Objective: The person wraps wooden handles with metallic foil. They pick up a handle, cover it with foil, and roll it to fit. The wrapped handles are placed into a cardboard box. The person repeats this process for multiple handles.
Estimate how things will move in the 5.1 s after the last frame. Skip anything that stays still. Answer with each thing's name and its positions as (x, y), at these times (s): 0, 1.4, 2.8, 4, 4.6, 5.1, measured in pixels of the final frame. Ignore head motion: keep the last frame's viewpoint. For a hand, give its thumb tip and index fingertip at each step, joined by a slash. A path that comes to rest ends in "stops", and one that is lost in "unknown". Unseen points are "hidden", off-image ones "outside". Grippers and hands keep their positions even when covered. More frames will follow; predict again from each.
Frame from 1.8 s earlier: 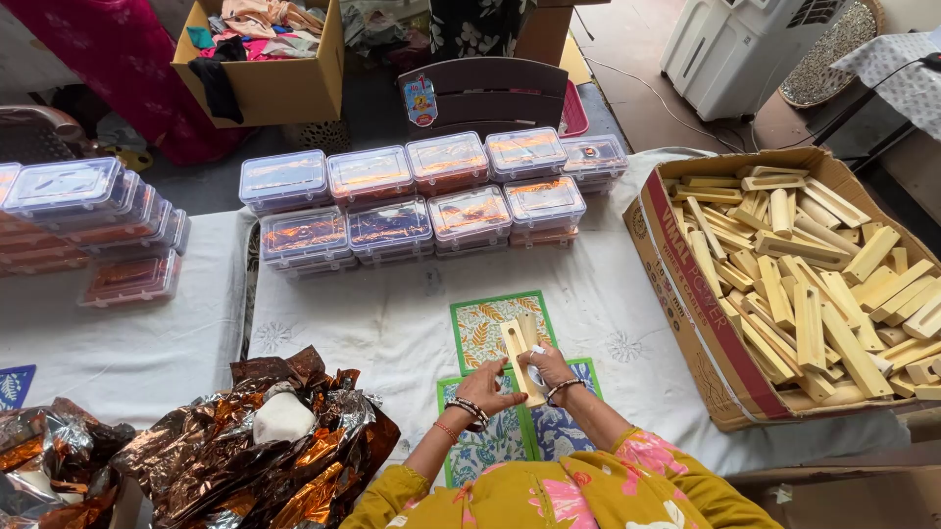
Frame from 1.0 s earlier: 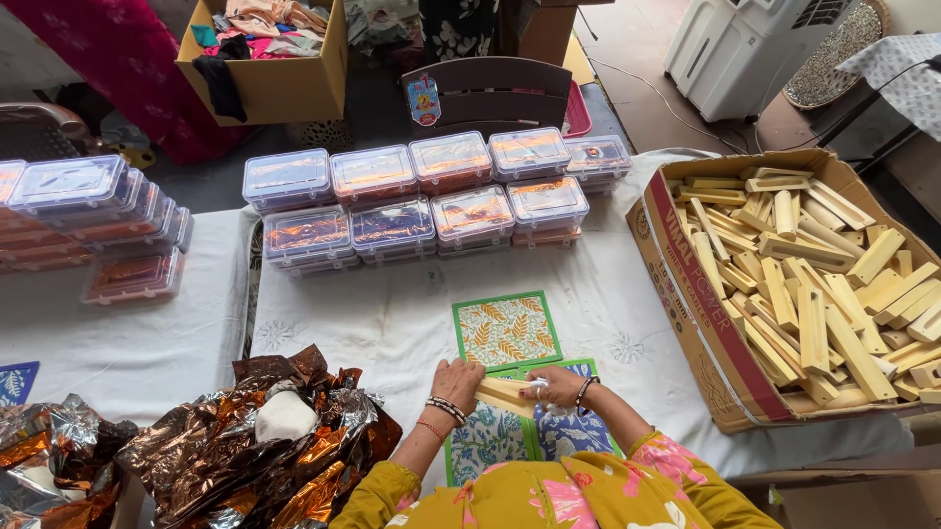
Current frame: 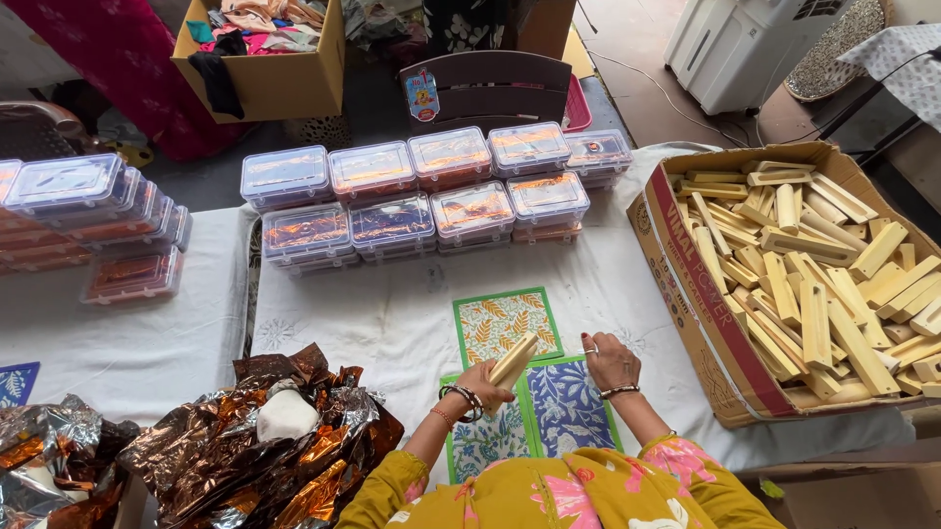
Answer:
grooved wooden handle half: (510, 359) (479, 325) (517, 364) (518, 378) (526, 370) (541, 375)
grooved wooden handle half: (519, 363) (509, 375) (550, 355) (532, 384) (526, 366) (539, 371)
small white cloth: (594, 347) (631, 356) (636, 373) stops
left hand: (515, 401)/(503, 380) (467, 345)/(466, 346) (516, 394)/(502, 370) (533, 382)/(527, 378) (524, 378)/(521, 366) (554, 387)/(537, 359)
right hand: (584, 336)/(593, 348) (622, 372)/(628, 355) (574, 379)/(572, 354) (540, 391)/(530, 388) (542, 385)/(529, 381) (552, 390)/(543, 364)

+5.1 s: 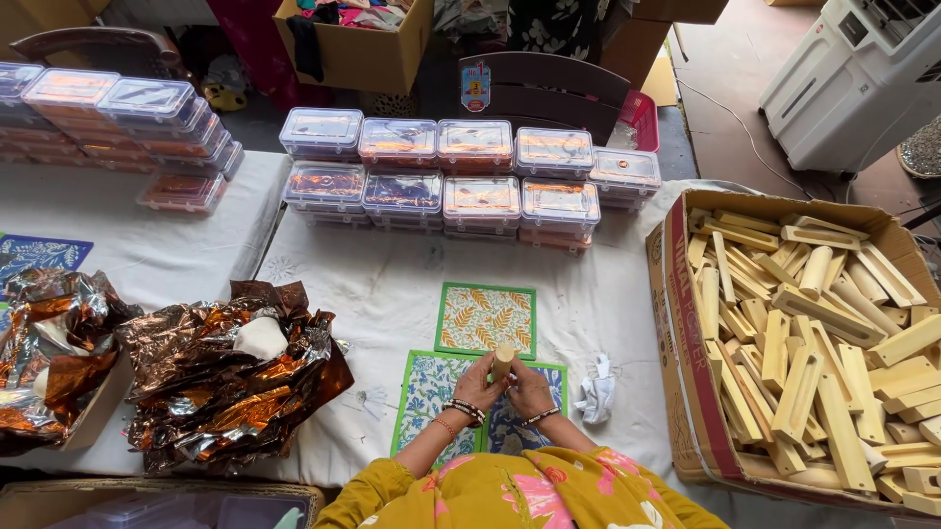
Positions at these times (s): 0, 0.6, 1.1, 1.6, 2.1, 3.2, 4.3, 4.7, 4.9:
grooved wooden handle half: (500, 363) (475, 363) (477, 361) (476, 364) (467, 365) (482, 330) (471, 340) (473, 348) (473, 348)
grooved wooden handle half: (507, 363) (482, 362) (480, 358) (478, 362) (469, 359) (483, 326) (466, 329) (444, 330) (444, 330)
left hand: (507, 377)/(500, 347) (492, 369)/(473, 336) (466, 377)/(470, 355) (462, 373)/(469, 353) (429, 366)/(427, 346) (222, 335)/(213, 329) (239, 357)/(238, 365) (260, 374)/(251, 367) (260, 377)/(253, 372)
right hand: (508, 382)/(506, 354) (491, 387)/(496, 361) (494, 377)/(498, 354) (498, 375)/(493, 352) (500, 373)/(491, 350) (514, 346)/(516, 326) (499, 359)/(517, 326) (425, 316)/(438, 291) (340, 320)/(345, 295)

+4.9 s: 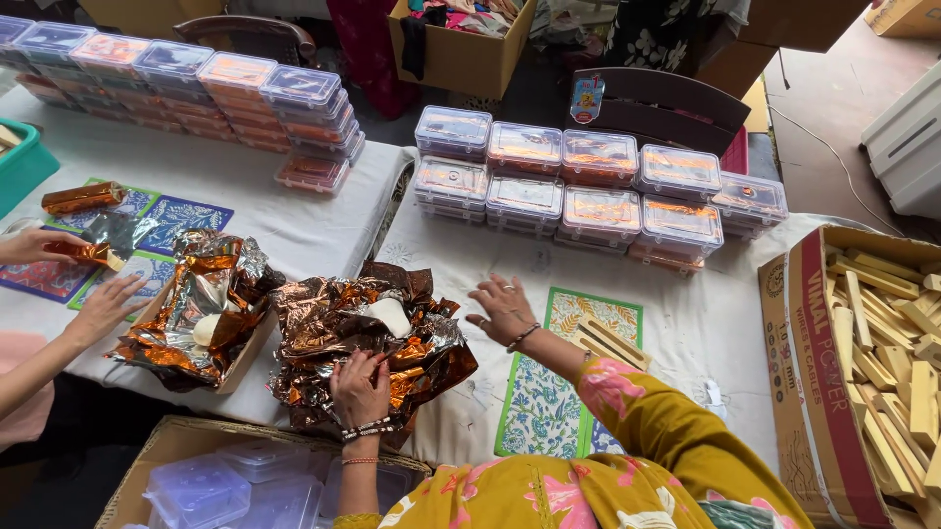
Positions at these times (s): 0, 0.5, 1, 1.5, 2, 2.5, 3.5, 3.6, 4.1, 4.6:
silver and copper foil sheet: hidden (379, 359) (350, 339) (507, 288) (585, 320) (591, 335) (606, 330) (599, 335) (522, 311) (549, 325)
left hand: (387, 365)/(380, 359) (392, 380)/(390, 368) (397, 371)/(390, 358) (445, 331)/(440, 315) (585, 349)/(572, 290) (583, 350)/(583, 330) (562, 384)/(565, 385) (554, 383)/(556, 385) (522, 374)/(526, 373) (540, 383)/(545, 381)
right hand: (466, 319)/(470, 295) (366, 352)/(368, 338) (378, 352)/(362, 341) (558, 291)/(555, 274) (619, 339)/(622, 316) (621, 348)/(616, 334) (661, 326)/(662, 317) (662, 324)/(664, 319) (604, 372)/(627, 343) (616, 378)/(626, 357)

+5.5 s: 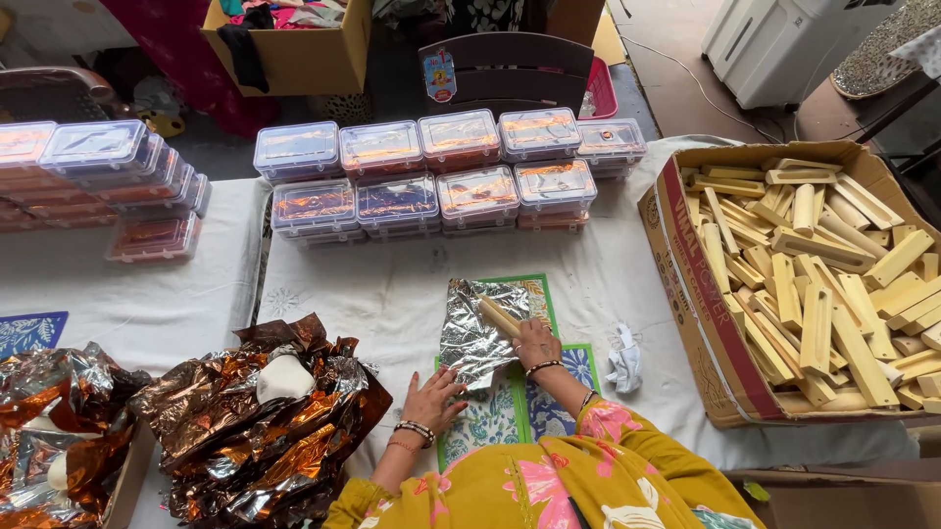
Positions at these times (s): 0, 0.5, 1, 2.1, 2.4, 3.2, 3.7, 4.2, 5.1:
grooved wooden handle half: (501, 317) (491, 329) (497, 314) (475, 339) (468, 357) (460, 356) (474, 352) (514, 319) (475, 357)
grooved wooden handle half: (504, 314) (495, 325) (501, 310) (482, 332) (478, 347) (464, 350) (478, 345) (518, 315) (477, 352)
silver and copper foil sheet: (479, 335) (481, 337) (476, 335) (478, 334) (477, 318) (471, 320) (469, 320) (469, 325) (482, 308)
left hand: (466, 406)/(464, 390) (469, 359)/(474, 356) (477, 376)/(480, 371) (472, 362)/(477, 358) (474, 353)/(469, 360) (467, 352)/(469, 354) (474, 365)/(468, 357) (482, 405)/(484, 378) (469, 386)/(475, 370)
right hand: (514, 342)/(523, 329) (508, 350)/(513, 332) (518, 330)/(521, 310) (487, 351)/(484, 350) (484, 361)/(481, 363) (486, 379)/(478, 348) (491, 366)/(492, 346) (526, 337)/(534, 324) (502, 366)/(491, 343)

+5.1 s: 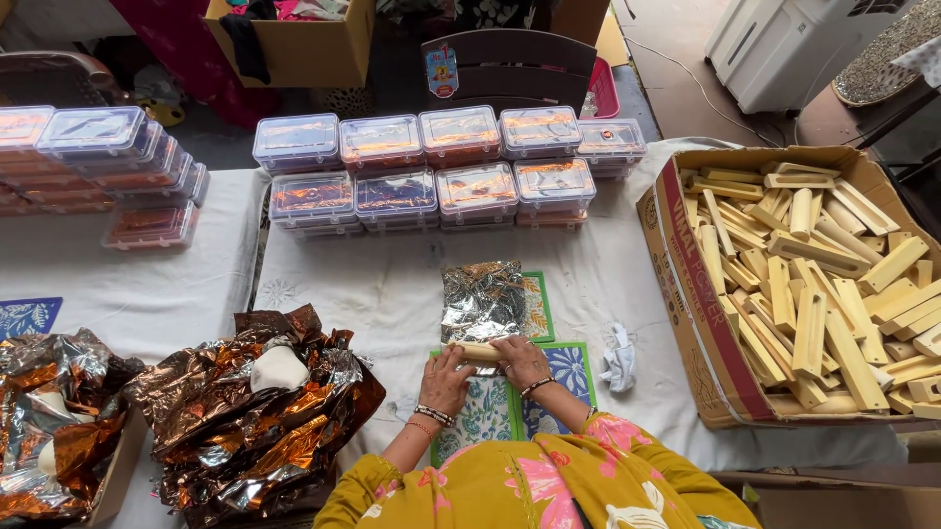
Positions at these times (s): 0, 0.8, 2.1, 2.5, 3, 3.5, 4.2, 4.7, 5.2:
grooved wooden handle half: (475, 353) (479, 352) (491, 351) (493, 354) (501, 349) (498, 348) (487, 347) hidden hidden
grooved wooden handle half: (476, 350) (481, 349) (491, 346) (492, 350) (500, 347) (499, 345) (486, 345) hidden hidden
left hand: (466, 383)/(473, 367) (473, 373)/(469, 367) (471, 343)/(471, 341) (470, 343)/(469, 336) (483, 358)/(483, 345) (479, 357)/(482, 342) (459, 335)/(456, 336) (486, 360)/(487, 339) (477, 357)/(484, 333)
right hand: (501, 364)/(490, 341) (502, 361)/(490, 339) (508, 357)/(505, 341) (514, 353)/(513, 343) (520, 342)/(519, 334) (513, 354)/(521, 326) (516, 342)/(510, 334) (518, 343)/(513, 335) (548, 317)/(547, 307)

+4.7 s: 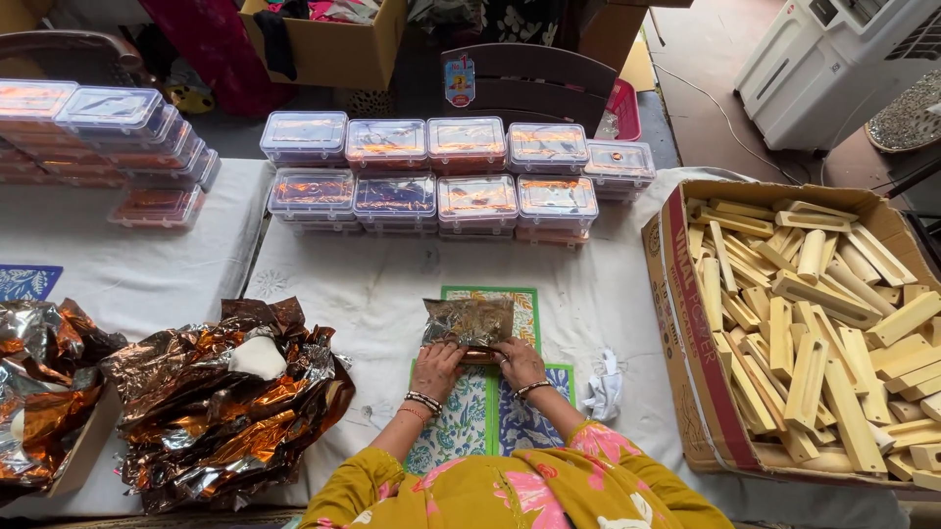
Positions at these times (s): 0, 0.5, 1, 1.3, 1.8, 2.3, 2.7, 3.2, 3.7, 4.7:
left hand: (460, 367)/(464, 346) (453, 363)/(462, 340) (450, 350)/(453, 332) (447, 350)/(450, 328) (446, 339)/(449, 321) (444, 340)/(446, 320) (440, 342)/(449, 324) (443, 341)/(450, 322) (449, 342)/(449, 322) (450, 346)/(447, 329)
right hand: (495, 354)/(492, 346) (527, 331)/(527, 321) (486, 346)/(477, 333) (493, 343)/(479, 332) (481, 340)/(483, 321) (483, 331)/(485, 317) (482, 346)/(489, 328) (485, 348)/(490, 325) (489, 335)/(495, 326) (490, 348)/(498, 328)

